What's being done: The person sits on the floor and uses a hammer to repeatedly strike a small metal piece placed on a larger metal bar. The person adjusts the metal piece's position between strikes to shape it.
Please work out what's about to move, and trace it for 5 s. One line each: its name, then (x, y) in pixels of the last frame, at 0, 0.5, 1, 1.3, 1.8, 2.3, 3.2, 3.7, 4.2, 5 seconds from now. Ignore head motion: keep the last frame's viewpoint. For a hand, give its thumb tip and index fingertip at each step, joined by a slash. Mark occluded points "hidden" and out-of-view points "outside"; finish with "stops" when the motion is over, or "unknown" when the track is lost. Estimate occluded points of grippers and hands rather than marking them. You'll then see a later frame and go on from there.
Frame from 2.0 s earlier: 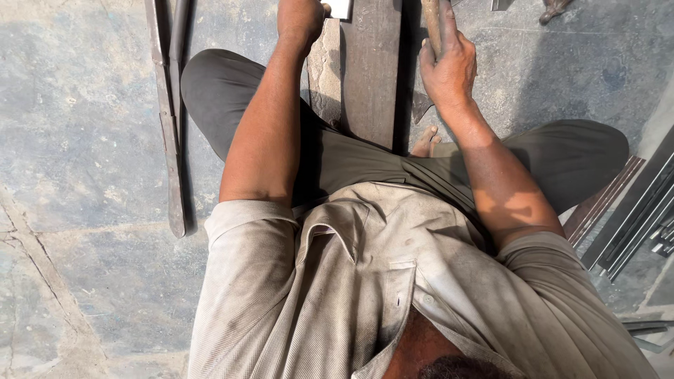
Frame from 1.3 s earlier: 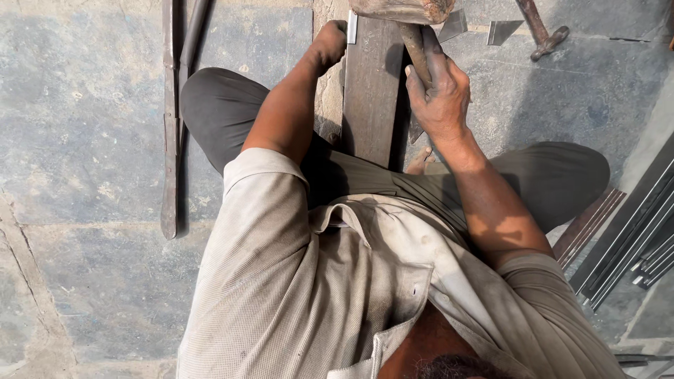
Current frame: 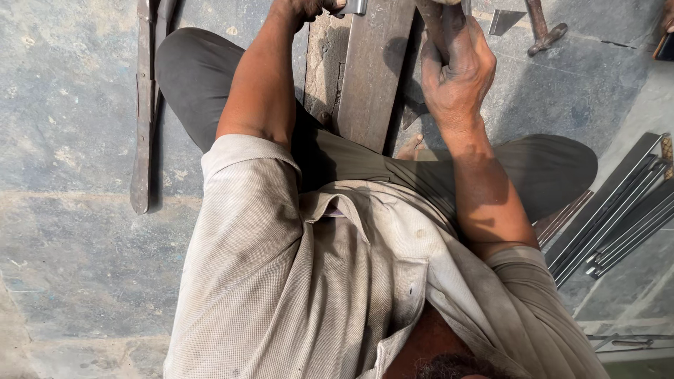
wooden mallet: (437, 16) (407, 14) (472, 4) (476, 31) (465, 44) (434, 48) (442, 78) (445, 93) (445, 93) (453, 92)
small folded sheet metal piece: (354, 6) (353, 4) (366, 2) outside outside outside (428, 57) stops
small folded sheet metal piece: (460, 13) (460, 13) (460, 13) (460, 13) (460, 13) (460, 13) (460, 13) (456, 7) (453, 1) outside
right hand: (432, 42)/outside (417, 45)/outside (456, 35)/outside (465, 48)/(494, 12) (446, 55)/(460, 45) (420, 57)/(435, 51) unknown

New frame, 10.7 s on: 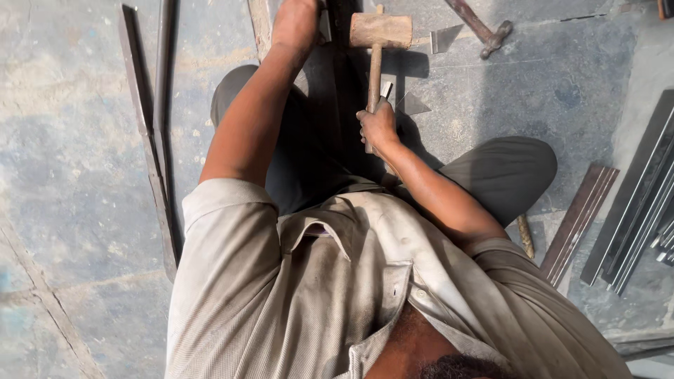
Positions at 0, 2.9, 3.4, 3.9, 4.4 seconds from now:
wooden mallet: (376, 61) (359, 66) (447, 100) (443, 115) (443, 109)
small folded sheet metal piece: (324, 25) (302, 39) (326, 64) (349, 88) (371, 110)
small triangular sheet metal piece: (443, 39) hidden hidden hidden (455, 30)
left hand: (315, 26)/(319, 6) (301, 41)/(295, 43) unknown
right hand: (358, 111)/(368, 107) (360, 90)/(375, 70) (424, 100)/(422, 102) (441, 90)/(455, 84) (444, 23)/(473, 31)

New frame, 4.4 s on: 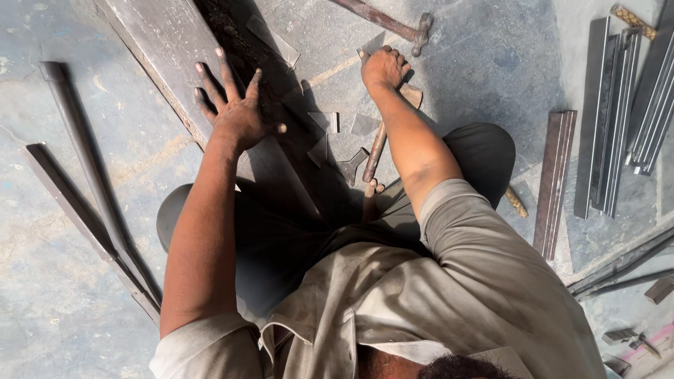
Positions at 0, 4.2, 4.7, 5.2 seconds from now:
wooden mallet: (388, 124) (358, 121) (341, 123) (319, 142)
small triangular sheet metal piece: (370, 47) (263, 121) (263, 122) (262, 127)
left hand: (287, 130)/(259, 73) (242, 117)/(244, 113) stops
right hand: (356, 45)/(388, 42) (344, 135)/(353, 130) (330, 148)/(339, 138) (318, 168)/(324, 159)

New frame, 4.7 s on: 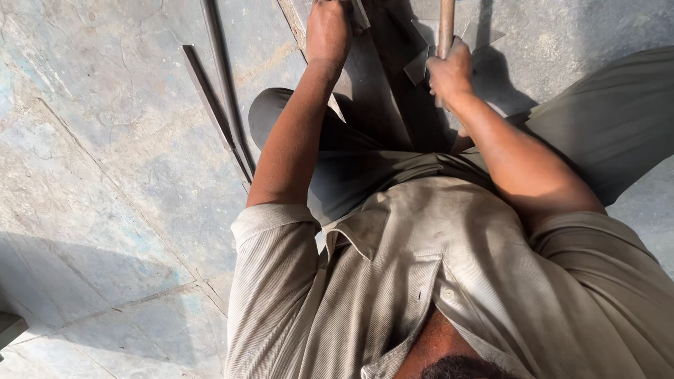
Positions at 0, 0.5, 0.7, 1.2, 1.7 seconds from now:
wooden mallet: (447, 25) (417, 46) (461, 24) (408, 30) (442, 26)
left hand: (346, 8)/(344, 3) (343, 12)/(345, 11) (341, 11)/outside (348, 16)/outside (358, 25)/outside
right hand: (428, 53)/(441, 42) (411, 75)/(419, 65) (439, 37)/(451, 28) (413, 80)/(419, 65) (423, 58)/(435, 49)

